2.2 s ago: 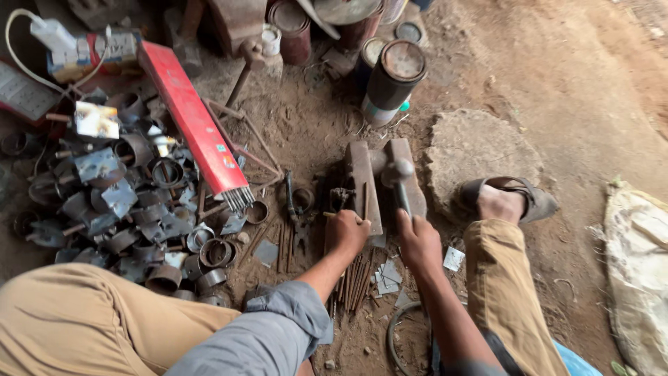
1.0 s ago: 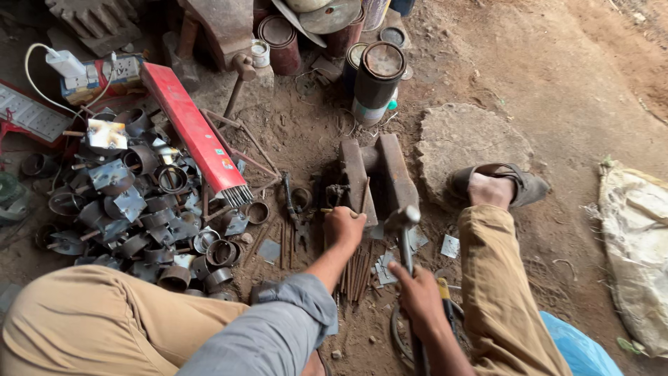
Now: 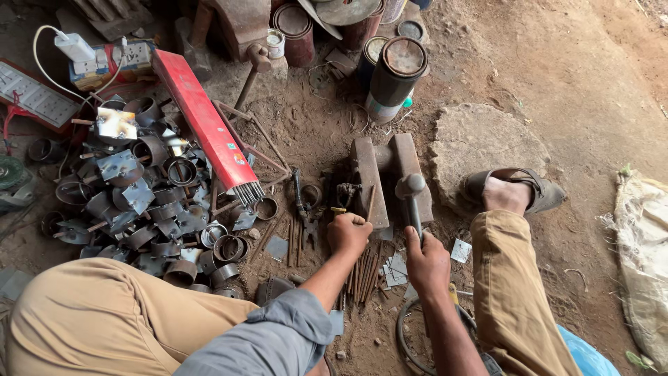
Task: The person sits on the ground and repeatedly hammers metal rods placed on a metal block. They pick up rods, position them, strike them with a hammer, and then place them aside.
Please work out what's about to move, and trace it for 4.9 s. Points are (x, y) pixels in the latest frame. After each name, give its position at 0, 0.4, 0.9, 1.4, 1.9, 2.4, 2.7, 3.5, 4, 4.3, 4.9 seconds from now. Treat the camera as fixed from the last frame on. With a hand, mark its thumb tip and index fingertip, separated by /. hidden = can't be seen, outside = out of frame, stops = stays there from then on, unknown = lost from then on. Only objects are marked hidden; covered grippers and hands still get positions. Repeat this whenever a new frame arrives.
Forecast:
metal hammer: (413, 209) (402, 201) (394, 200) (409, 204) (452, 293) (442, 278) (432, 273) (431, 268) (426, 272) (425, 263) (400, 203)
short rusty metal rod: hidden hidden hidden hidden hidden hidden hidden (329, 211) (371, 193) (372, 197) (375, 199)
left hand: (368, 223)/(367, 223) (365, 227)/(365, 228) (365, 228)/(364, 228) (367, 232)/(365, 233) (366, 286)/(364, 293) (277, 233)/(276, 229) (267, 228)/(267, 230) (333, 222)/(332, 228) (375, 206)/(370, 210) (374, 215)/(366, 218) (376, 219)/(369, 219)
right hand: (411, 230)/(410, 250) (400, 225)/(402, 241) (394, 220)/(394, 240) (407, 222)/(404, 246) (439, 299)/(437, 312) (432, 288)/(432, 302) (422, 287)/(424, 302) (419, 286)/(421, 301) (415, 288)/(420, 305) (415, 282)/(417, 303) (397, 217)/(404, 237)

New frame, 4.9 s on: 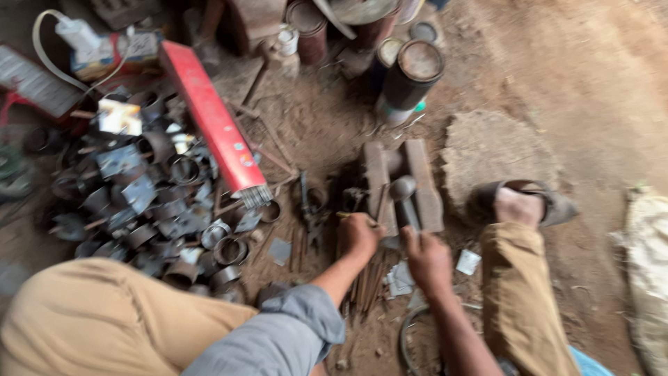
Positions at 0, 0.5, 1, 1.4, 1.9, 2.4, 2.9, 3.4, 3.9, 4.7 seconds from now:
metal hammer: (408, 211) (418, 209) (419, 208) (406, 225) (415, 217) (399, 218) (415, 217) (453, 234) (471, 303) (449, 287)
short rusty metal rod: (381, 205) (381, 215) (378, 222) (374, 225) (375, 219) (373, 221) (373, 223) (376, 240) hidden hidden
left hand: (382, 225)/(374, 225) (378, 234)/(374, 236) (368, 241)/(366, 246) (370, 245)/(363, 245) (369, 238)/(369, 237) (365, 235)/(363, 234) (365, 238)/(364, 238) (374, 257)/(372, 260) (371, 295)/(357, 295) (270, 224)/(267, 234)
right hand: (404, 225)/(410, 246) (417, 227)/(416, 246) (418, 226)/(418, 244) (405, 239)/(409, 261) (413, 236)/(412, 256) (397, 236)/(397, 256) (412, 235)/(409, 252) (439, 253)/(436, 274) (451, 310)/(453, 326) (435, 298)/(437, 311)

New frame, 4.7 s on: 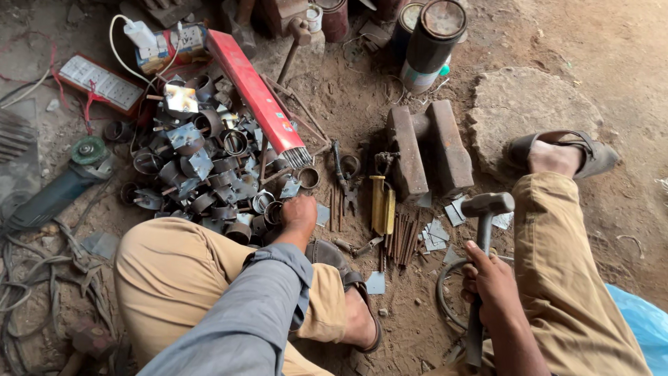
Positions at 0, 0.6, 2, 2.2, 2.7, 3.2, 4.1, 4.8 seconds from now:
metal hammer: (483, 234) (479, 231) (467, 229) (463, 207) (423, 176) (440, 167) (446, 160) (435, 168)
short rusty metal rod: hidden (354, 180) (408, 167) (409, 166) (408, 176) stops
left hand: (309, 193)/(307, 203) (360, 193)/(354, 197) (409, 185)/(402, 186) (410, 184)/(405, 187) (411, 187)/(408, 191) (409, 198)/(405, 201) (405, 190)/(403, 192) (400, 194)/(399, 202)
right hand: (470, 245)/(472, 258) (461, 242)/(466, 257) (453, 242)/(459, 260) (454, 225)/(455, 243) (424, 193)/(434, 210) (438, 184)/(443, 202) (444, 178)/(448, 197) (434, 187)/(437, 206)

